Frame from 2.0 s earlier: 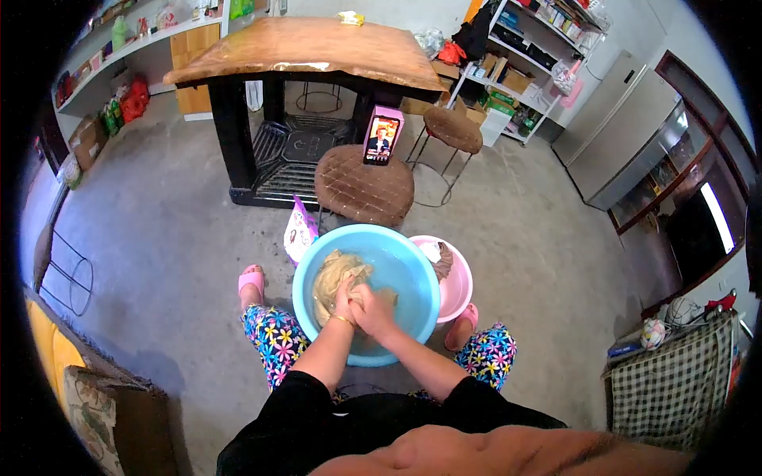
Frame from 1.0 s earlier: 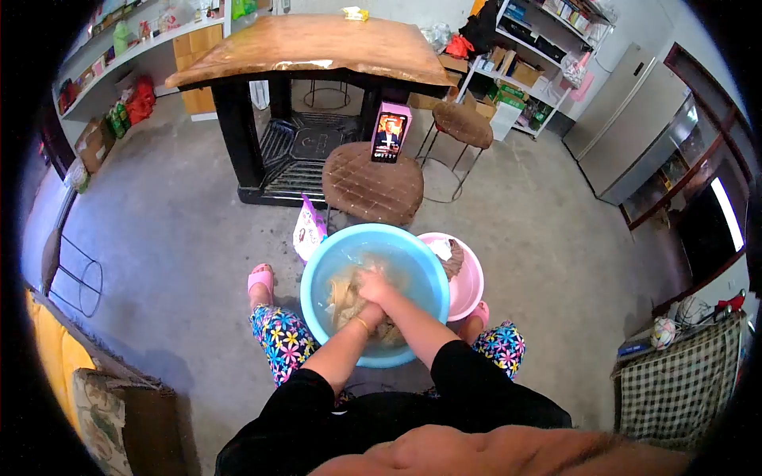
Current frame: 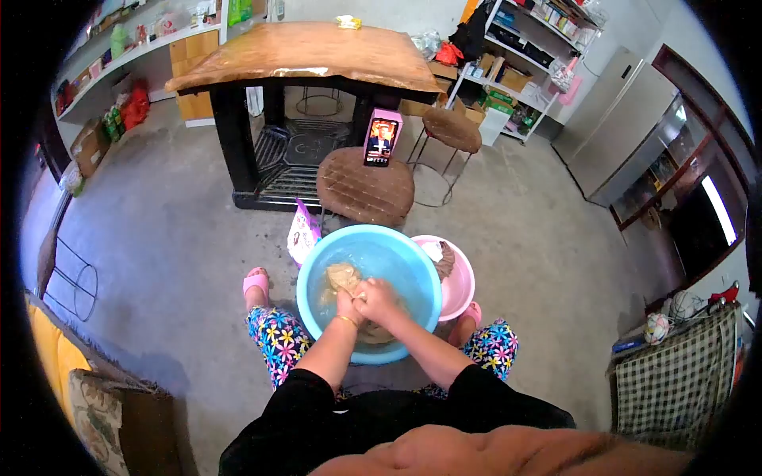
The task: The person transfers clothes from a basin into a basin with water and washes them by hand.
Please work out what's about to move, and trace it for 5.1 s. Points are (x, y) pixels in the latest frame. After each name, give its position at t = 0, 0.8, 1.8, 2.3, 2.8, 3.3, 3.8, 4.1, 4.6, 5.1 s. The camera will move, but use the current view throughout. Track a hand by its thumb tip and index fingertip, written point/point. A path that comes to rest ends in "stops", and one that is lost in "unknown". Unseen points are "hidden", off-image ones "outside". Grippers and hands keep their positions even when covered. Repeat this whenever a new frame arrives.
right hand: (357, 300)/(359, 293) (381, 285)/(375, 277) (326, 400)/outside (360, 404)/(344, 461) (359, 277)/(361, 269) (359, 265)/(361, 265) (356, 283)/(352, 269) (357, 290)/(359, 277) (361, 279)/(366, 276) (374, 272)/(376, 271)

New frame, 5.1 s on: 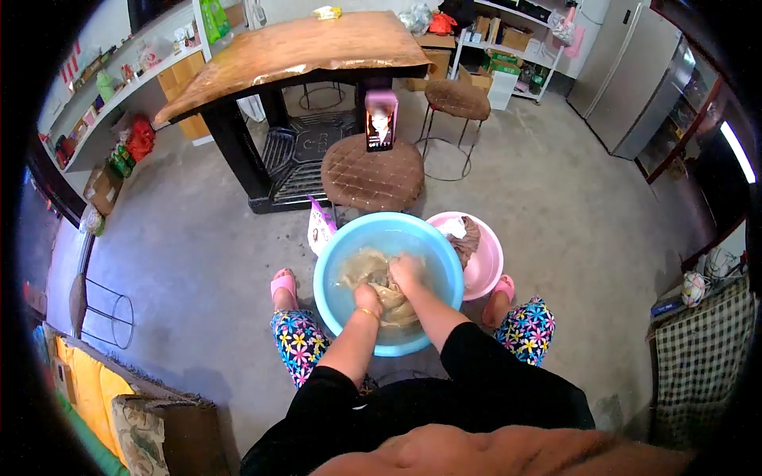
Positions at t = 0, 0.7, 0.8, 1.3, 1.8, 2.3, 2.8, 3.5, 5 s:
tan garment: (381, 286) (398, 283) (399, 281) (396, 281) (398, 274) (383, 283) (386, 295) (391, 284) (398, 251)
left hand: (364, 275)/(374, 271) (365, 270)/(376, 265) (367, 270)/(377, 266) (370, 261)/(378, 258) (364, 278)/(366, 258) (390, 286)/(383, 267) (369, 270)/(380, 265) (350, 264)/(356, 252) (337, 192)/(352, 189)
right hand: (394, 261)/(396, 260) (368, 283)/(374, 275) (369, 274)/(377, 269) (411, 246)/(417, 245) (441, 236)/(440, 228) (398, 265)/(387, 248) (389, 276)/(378, 262) (420, 252)/(415, 246) (447, 196)/(440, 186)

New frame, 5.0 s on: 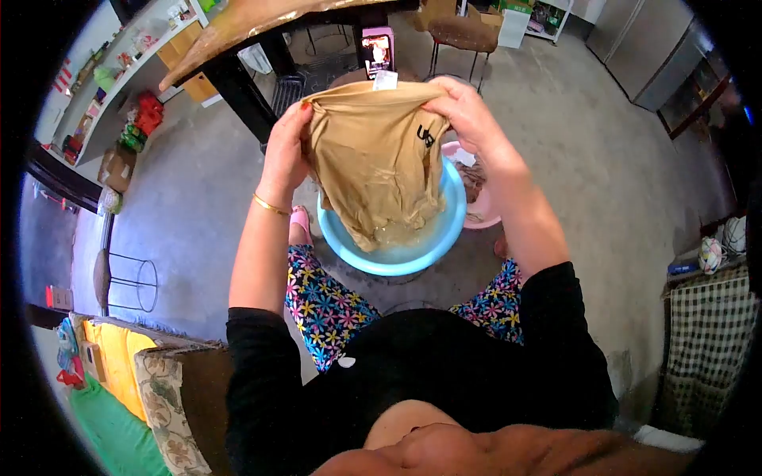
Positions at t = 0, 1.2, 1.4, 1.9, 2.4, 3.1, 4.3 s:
tan garment: (375, 161) (390, 223) (394, 217) (391, 216) (393, 218) (389, 221) (367, 208)
left hand: (308, 107)/(324, 103) (379, 210)/(377, 197) (387, 218)/(384, 201) (394, 220)/(395, 213) (379, 194)/(378, 197) (374, 186)/(384, 193) (370, 182)/(388, 184)
right hand: (426, 104)/(419, 95) (401, 196)/(393, 184) (399, 204)/(391, 187) (390, 196)/(390, 190) (398, 188)/(398, 178) (399, 175)/(403, 171) (359, 210)/(364, 204)

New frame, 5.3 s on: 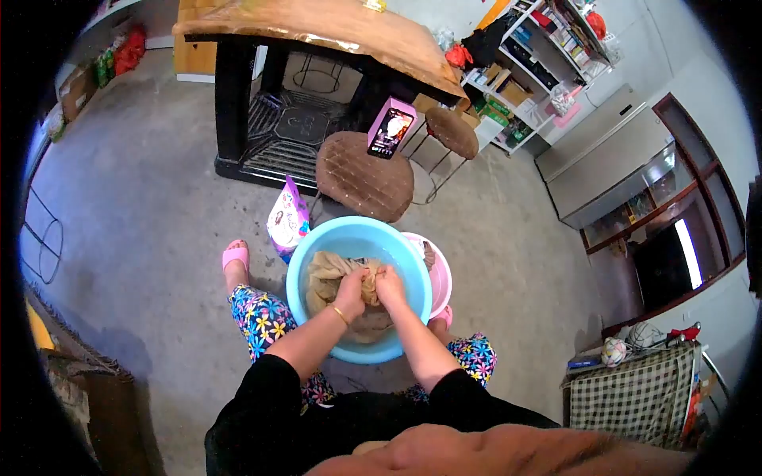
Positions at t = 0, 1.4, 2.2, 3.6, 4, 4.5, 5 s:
right hand: (381, 274)/(382, 267) (361, 280)/(359, 274) (388, 283)/(389, 269) (363, 267)/(364, 270) (356, 275)/(359, 274) (378, 266)/(378, 251) (358, 263)/(358, 263)

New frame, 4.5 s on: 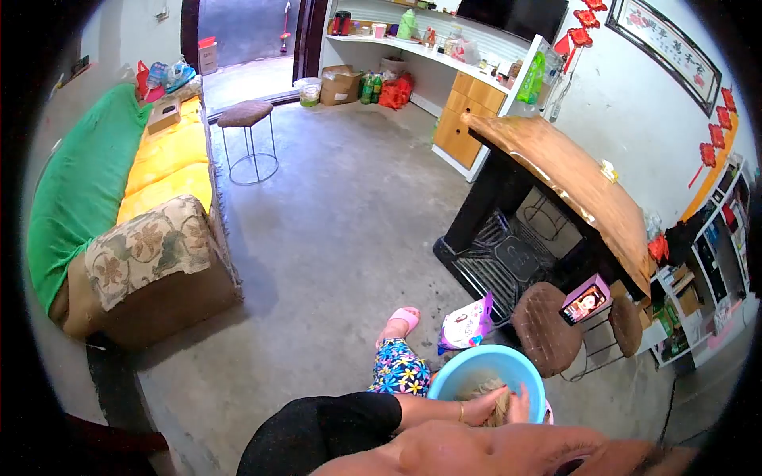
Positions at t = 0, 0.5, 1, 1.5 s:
left hand: (507, 385)/(520, 399) (496, 385)/(508, 397) (500, 380)/(509, 394) (493, 387)/(501, 391)
right hand: (513, 399)/(520, 389) (497, 390)/(495, 390) (491, 403)/(492, 402) (502, 391)/(500, 397)

